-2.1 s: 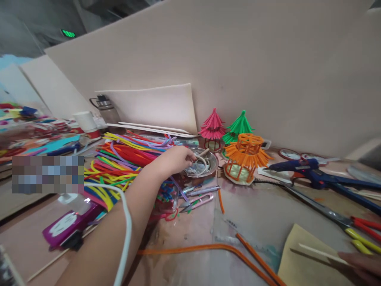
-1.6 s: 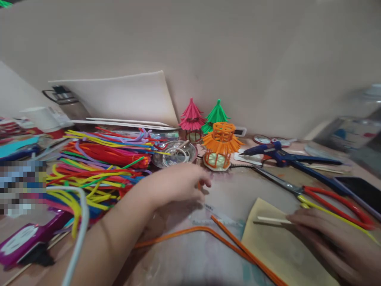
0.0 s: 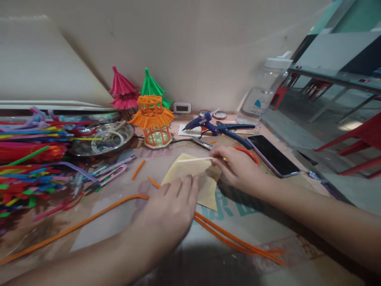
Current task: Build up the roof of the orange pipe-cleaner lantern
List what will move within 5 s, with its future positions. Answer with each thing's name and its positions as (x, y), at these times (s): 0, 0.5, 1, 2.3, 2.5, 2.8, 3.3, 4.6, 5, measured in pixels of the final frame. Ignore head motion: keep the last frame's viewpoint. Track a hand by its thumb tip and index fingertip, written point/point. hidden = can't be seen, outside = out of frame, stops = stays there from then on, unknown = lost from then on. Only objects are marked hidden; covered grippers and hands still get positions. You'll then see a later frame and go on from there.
thin wooden stick: (208, 159) (204, 167) (224, 159) (211, 185) (214, 183) (199, 188) (196, 189) (193, 185) (211, 186)
yellow paper sheet: (193, 178) (184, 161) stops
long bent orange pipe cleaner: (132, 197) (132, 197) (132, 197) (122, 212) (122, 212) (116, 227) (101, 252) stops
left hand: (185, 202)/(198, 181) (192, 235)/(205, 215) (186, 219)/(203, 209) (196, 235)/(202, 218) (194, 228)/(203, 211) (194, 224)/(201, 207) (195, 223)/(204, 204) unknown
right hand: (214, 162)/(211, 164) (210, 170)/(205, 171) (233, 167)/(229, 169) (219, 183)/(209, 183) (219, 182)/(211, 180) (211, 186)/(199, 187) (210, 186)/(198, 191) (207, 184)/(196, 184) (214, 171)/(225, 180)

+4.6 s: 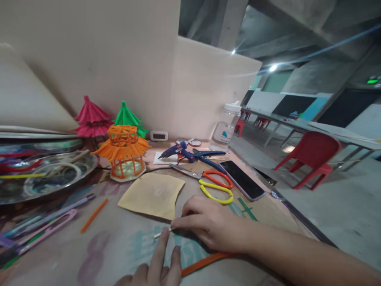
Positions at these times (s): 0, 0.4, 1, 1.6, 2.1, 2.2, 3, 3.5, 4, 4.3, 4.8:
thin wooden stick: (168, 230) (189, 227) (173, 239) (192, 223) (192, 222) (190, 224) (194, 221) (190, 223) (175, 233) (165, 238) (164, 239)
purple pen: (60, 213) (60, 213) (60, 213) (177, 186) (176, 190) (173, 189) (215, 175) (196, 195) (200, 226) stops
right hand: (185, 226)/(172, 227) (191, 207)/(203, 217) (86, 209)/(83, 214) (202, 138)/(195, 153) (167, 179)/(173, 185) (162, 181)/(166, 188) (223, 126)/(219, 162) (195, 179)/(180, 201) (178, 229)/(174, 232) (178, 232)/(173, 238) (179, 234)/(174, 237)

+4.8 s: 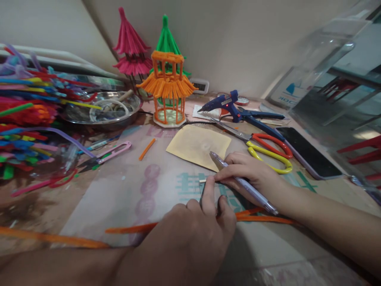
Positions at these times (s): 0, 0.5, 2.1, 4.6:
thin wooden stick: (205, 181) (205, 180) (204, 180) (214, 178)
purple pen: (243, 183) (243, 182) (242, 182) (268, 175)
left hand: (211, 226)/(222, 202) (209, 221)/(218, 201) (199, 215)/(216, 198) (193, 217)/(214, 194)
right hand: (223, 181)/(216, 183) (222, 181)/(215, 183) (220, 182)/(214, 182) (220, 172)/(236, 177)

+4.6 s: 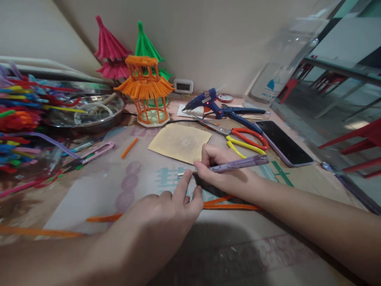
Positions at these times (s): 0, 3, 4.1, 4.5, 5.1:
purple pen: (233, 165) (241, 158) (235, 162) (235, 161) (236, 152)
left hand: (173, 209)/(194, 188) (176, 213)/(199, 193) (177, 209)/(198, 195) (184, 214)/(199, 192) (178, 176)/(178, 177)
right hand: (194, 166)/(208, 169) (208, 159)/(220, 164) (199, 162)/(212, 167) (198, 161)/(211, 166) (198, 155)/(210, 161)

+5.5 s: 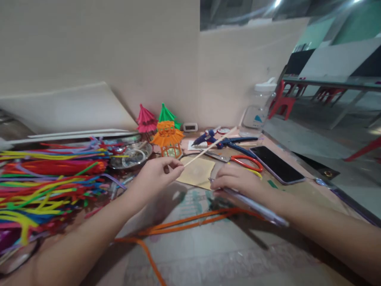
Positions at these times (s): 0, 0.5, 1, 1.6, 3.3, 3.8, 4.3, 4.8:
thin wooden stick: (208, 148) (182, 108) (159, 98) (157, 99) (147, 93) (162, 108) (191, 139) (214, 180)
purple pen: (250, 203) (226, 185) stops
left hand: (185, 170)/(183, 174) (176, 144)/(178, 152) (163, 132)/(151, 116) (167, 135)/(158, 116) (129, 142)/(136, 148) (132, 154)/(139, 161) (164, 171)/(169, 178) (197, 196)/(198, 202)
right hand: (215, 190)/(211, 190) (174, 101)/(175, 112) (156, 90)/(158, 99) (152, 95)/(156, 105) (178, 184)/(173, 183) unknown

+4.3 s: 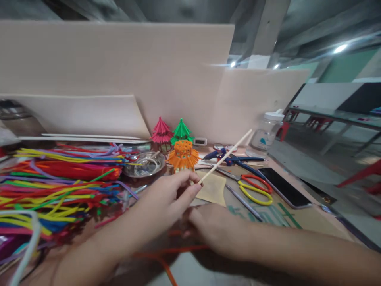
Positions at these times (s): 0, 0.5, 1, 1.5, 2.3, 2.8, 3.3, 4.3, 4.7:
thin wooden stick: (224, 157) (232, 197) (231, 198) (231, 200) (231, 198) (226, 198) (227, 201) (228, 205) (240, 209)
purple pen: (244, 203) (244, 203) (244, 203) (244, 203) (244, 203) (244, 203) hidden hidden (265, 194)
left hand: (200, 186)/(200, 192) (214, 212)/(214, 218) (214, 214)/(212, 221) (214, 214)/(213, 222) (214, 212)/(212, 221) (213, 213)/(213, 219) (206, 211)/(210, 210) (211, 211)/(209, 212) (222, 215)/(220, 215)
right hand: (183, 233)/(182, 224) (223, 212)/(217, 207) (222, 214)/(216, 210) (224, 218)/(218, 214) (227, 210)/(221, 205) (230, 211)/(225, 209) (185, 188)/(184, 187) (238, 191)/(225, 183) (255, 192)/(245, 182)

